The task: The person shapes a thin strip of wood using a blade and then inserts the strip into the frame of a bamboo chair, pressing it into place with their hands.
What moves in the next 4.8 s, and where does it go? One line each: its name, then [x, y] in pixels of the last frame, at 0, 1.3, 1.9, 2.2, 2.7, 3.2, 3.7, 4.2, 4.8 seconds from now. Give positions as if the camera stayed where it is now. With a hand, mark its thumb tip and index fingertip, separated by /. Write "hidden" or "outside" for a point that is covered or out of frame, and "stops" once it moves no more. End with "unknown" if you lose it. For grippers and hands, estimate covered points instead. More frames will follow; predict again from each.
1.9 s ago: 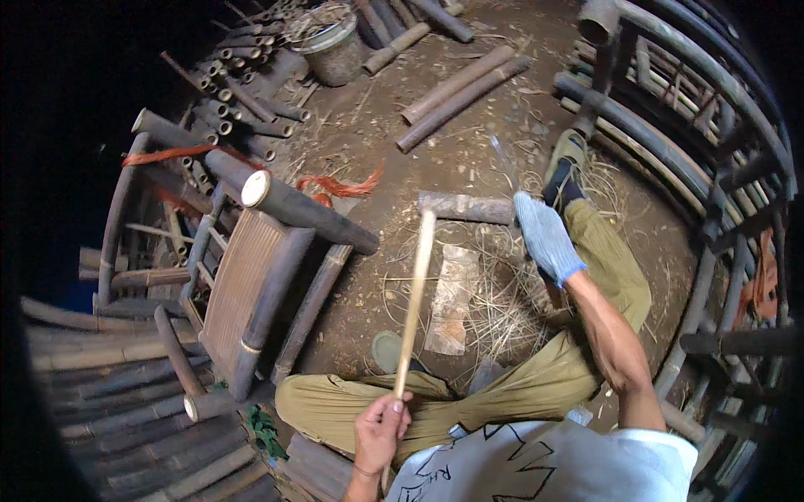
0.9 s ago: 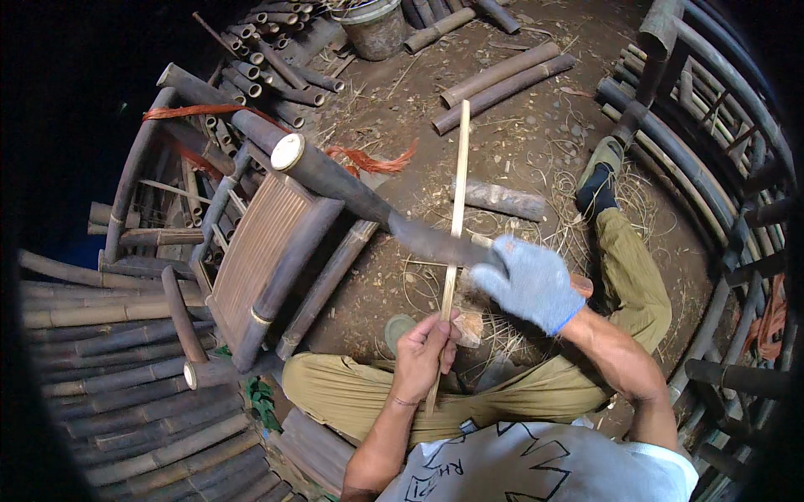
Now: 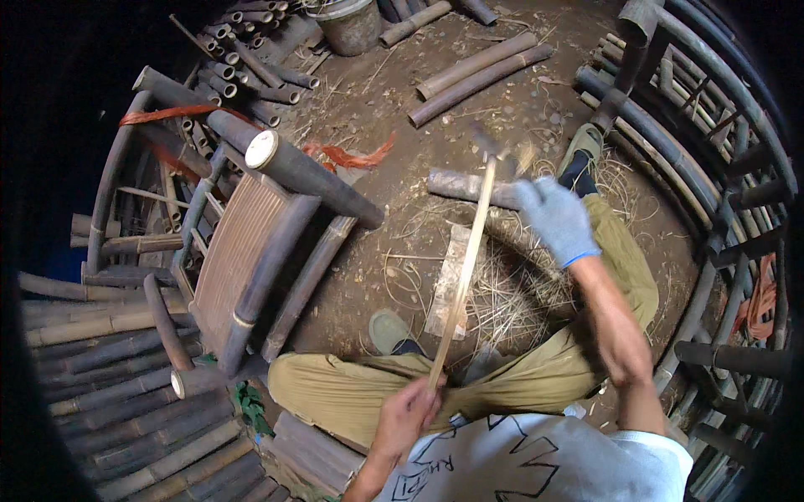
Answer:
thin bamboo strip: [462, 289] [459, 309] [442, 307] [425, 329] [455, 310] [448, 302] [351, 247] [405, 343] [438, 276]
large knife with orange handle: [518, 183] [518, 187] [474, 257] [492, 223] [528, 182] [493, 234] [503, 237] [492, 231] [479, 220]
left hand: [432, 391]/[442, 378] [441, 353]/[451, 347] [432, 362]/[442, 353] [420, 351]/[434, 340] [437, 367]/[446, 348] [436, 361]/[436, 337] [366, 278]/[367, 266] [433, 322]/[419, 308] [432, 326]/[437, 315]
right hand: [518, 187]/[531, 197] [511, 196]/[527, 202] [479, 250]/[498, 236] [493, 239]/[512, 237] [514, 202]/[529, 205] [477, 254]/[501, 246] [490, 251]/[497, 271] [467, 226]/[463, 241] [473, 238]/[483, 229]

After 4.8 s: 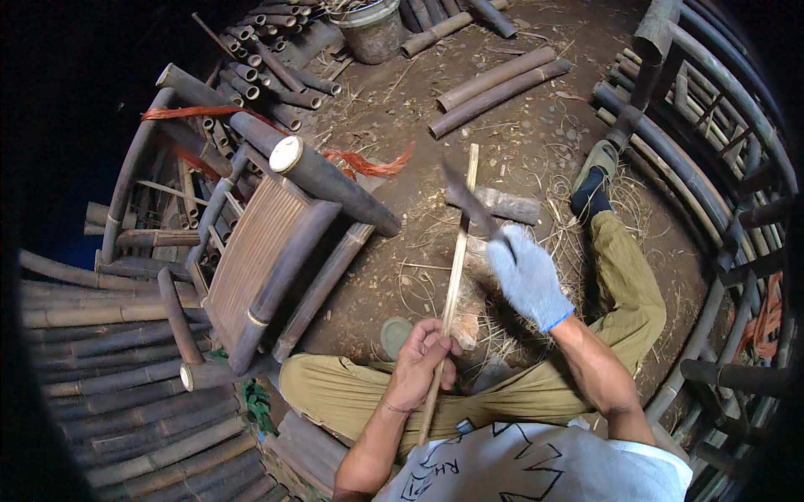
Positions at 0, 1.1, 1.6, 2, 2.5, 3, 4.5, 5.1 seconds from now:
thin bamboo strip: [454, 286] [459, 333] [374, 337] [396, 318] [393, 319] [399, 325] [234, 225] [223, 228]
large knife with orange handle: [495, 233] [575, 184] [522, 261] [507, 290] [499, 291] [508, 297] [454, 261] [454, 261]
left hand: [445, 335]/[450, 325] [421, 409]/[432, 397] [370, 343]/[386, 341] [397, 314]/[409, 323] [402, 305]/[410, 317] [411, 306]/[416, 320] [225, 239]/[224, 238] [224, 227]/[228, 238]
right hand: [489, 250]/[498, 242] [563, 181]/[553, 199] [513, 258]/[515, 259] [503, 292]/[509, 294] [491, 289]/[496, 288] [504, 297]/[513, 300] [303, 147]/[305, 140] [242, 206]/[242, 186]

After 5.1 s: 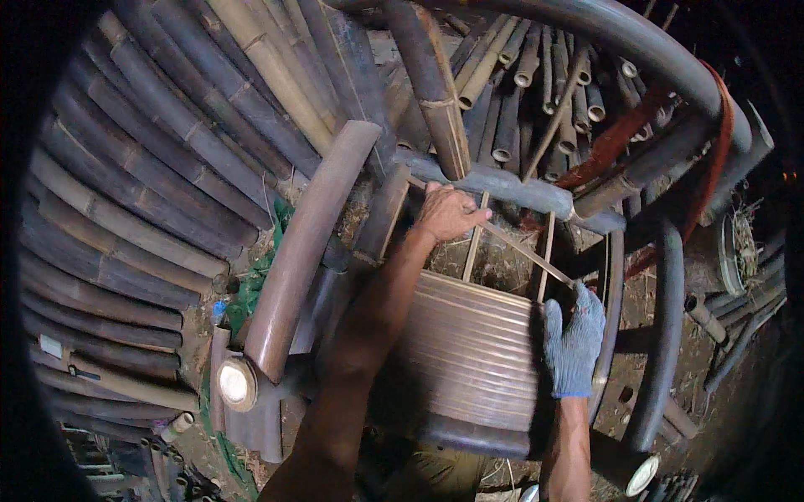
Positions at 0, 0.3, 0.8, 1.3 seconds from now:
thin bamboo strip: [495, 231] [482, 232] [486, 282] [481, 287]
left hand: [488, 216]/[467, 216] [481, 225]/[452, 229] [447, 268]/[438, 263] [441, 268]/[430, 268]
right hand: [559, 310]/[585, 291] [558, 286]/[572, 280] [560, 291]/[564, 300] [555, 299]/[560, 304]

